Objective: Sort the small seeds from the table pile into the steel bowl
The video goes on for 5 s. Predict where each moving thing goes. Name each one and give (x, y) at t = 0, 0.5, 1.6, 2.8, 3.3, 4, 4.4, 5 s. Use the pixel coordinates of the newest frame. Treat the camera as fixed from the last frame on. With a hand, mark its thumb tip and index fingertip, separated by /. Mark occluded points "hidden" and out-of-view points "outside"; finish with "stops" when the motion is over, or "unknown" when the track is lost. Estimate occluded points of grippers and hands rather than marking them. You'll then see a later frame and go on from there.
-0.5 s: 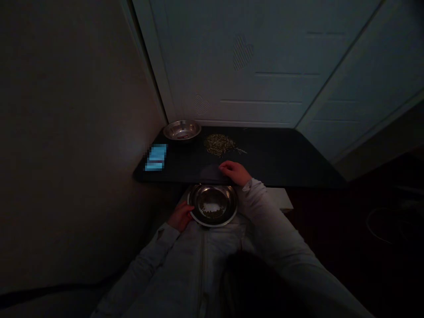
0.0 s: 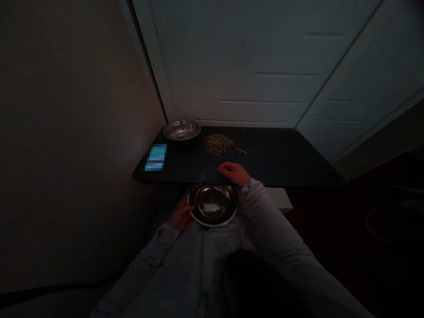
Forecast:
translucent plastic scraper: (211, 173) (211, 174) (212, 175) (225, 151) (225, 151) (222, 151) stops
right hand: (219, 170)/(218, 172) (219, 171)/(218, 172) (220, 172)/(219, 173) (232, 150)/(231, 147) (232, 151)/(230, 147) (230, 152)/(228, 149) stops

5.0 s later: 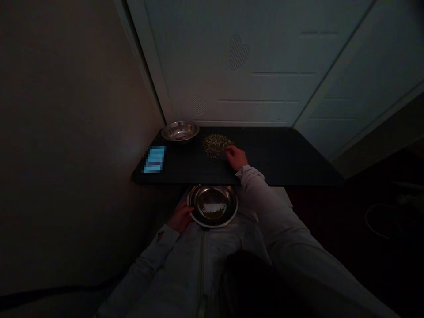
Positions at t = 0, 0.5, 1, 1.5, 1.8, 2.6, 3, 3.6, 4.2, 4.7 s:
translucent plastic scraper: (218, 152) (218, 153) (217, 154) (216, 155) (215, 158) (210, 166) (209, 171) (209, 174) (209, 175) (219, 150)
right hand: (226, 152)/(224, 150) (226, 154)/(224, 152) (226, 155)/(223, 153) (226, 156)/(223, 154) (224, 159)/(222, 157) (219, 166)/(218, 165) (218, 170)/(217, 170) (218, 173)/(217, 172) (218, 173)/(217, 173) (228, 149)/(228, 151)

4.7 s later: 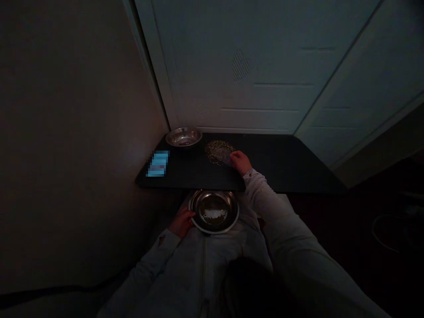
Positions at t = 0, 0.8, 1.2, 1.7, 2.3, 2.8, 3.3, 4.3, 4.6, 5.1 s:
translucent plastic scraper: (222, 156) (219, 159) (219, 160) (218, 160) (218, 160) (218, 161) (216, 162) (211, 164) (212, 165) (222, 169)
right hand: (230, 155)/(230, 157) (228, 159)/(226, 159) (227, 159)/(225, 159) (227, 160)/(225, 159) (226, 160)/(224, 160) (226, 160)/(224, 160) (223, 163)/(222, 163) (216, 164)/(213, 163) (218, 165)/(215, 164) (230, 168)/(228, 167)

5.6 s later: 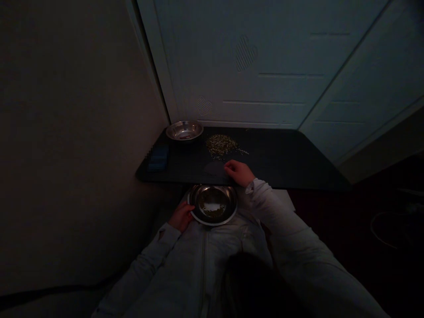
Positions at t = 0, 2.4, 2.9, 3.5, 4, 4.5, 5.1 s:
translucent plastic scraper: (215, 169) (233, 196) (234, 194) (234, 195) (242, 199) (234, 153) (232, 156)
right hand: (225, 169)/(224, 169) (237, 200)/(241, 199) (237, 200)/(238, 200) (236, 200)/(238, 200) (242, 204)/(242, 197) (244, 157)/(241, 154) (242, 155)/(238, 152)

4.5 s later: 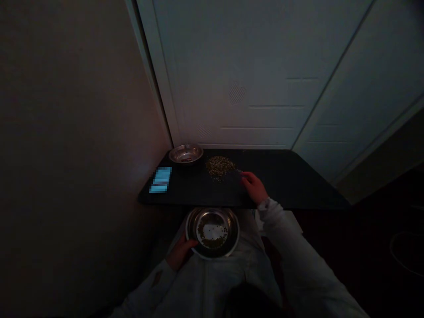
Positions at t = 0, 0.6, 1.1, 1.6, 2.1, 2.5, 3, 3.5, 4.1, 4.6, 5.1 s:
translucent plastic scraper: (233, 176) (231, 178) (231, 178) (231, 180) (232, 181) (230, 185) (226, 190) (225, 191) (218, 193) (216, 196) (214, 199)
left hand: (198, 241)/(199, 225) (199, 237)/(199, 224) (201, 235)/(201, 220) (200, 234)/(199, 221) (201, 233)/(197, 220) (202, 233)/(200, 219) (204, 233)/(202, 217) (203, 233)/(200, 216) (201, 233)/(198, 218) (200, 233)/(198, 219) (198, 237)/(198, 223)
right hand: (242, 180)/(240, 177) (240, 177)/(237, 174) (240, 178)/(236, 174) (240, 179)/(236, 175) (241, 179)/(237, 177) (237, 183)/(234, 181) (235, 189)/(230, 186) (234, 191)/(229, 187) (224, 193)/(221, 189) (222, 195)/(220, 191) (223, 198)/(219, 193)

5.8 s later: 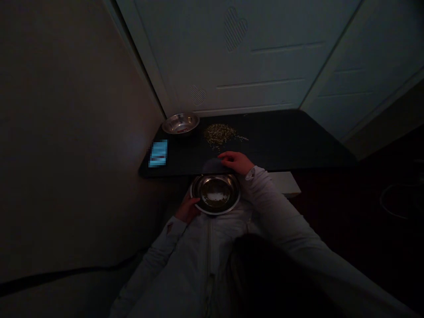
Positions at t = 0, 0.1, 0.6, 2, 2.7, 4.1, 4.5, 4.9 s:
translucent plastic scraper: (213, 164) (213, 164) (227, 141) (230, 144) (228, 143) (225, 146) stops
right hand: (222, 163)/(217, 159) (223, 161)/(218, 157) (235, 140)/(234, 137) (239, 142)/(235, 138) (236, 142)/(234, 138) (234, 144)/(231, 140) (230, 147)/(227, 143) (231, 146)/(229, 141)

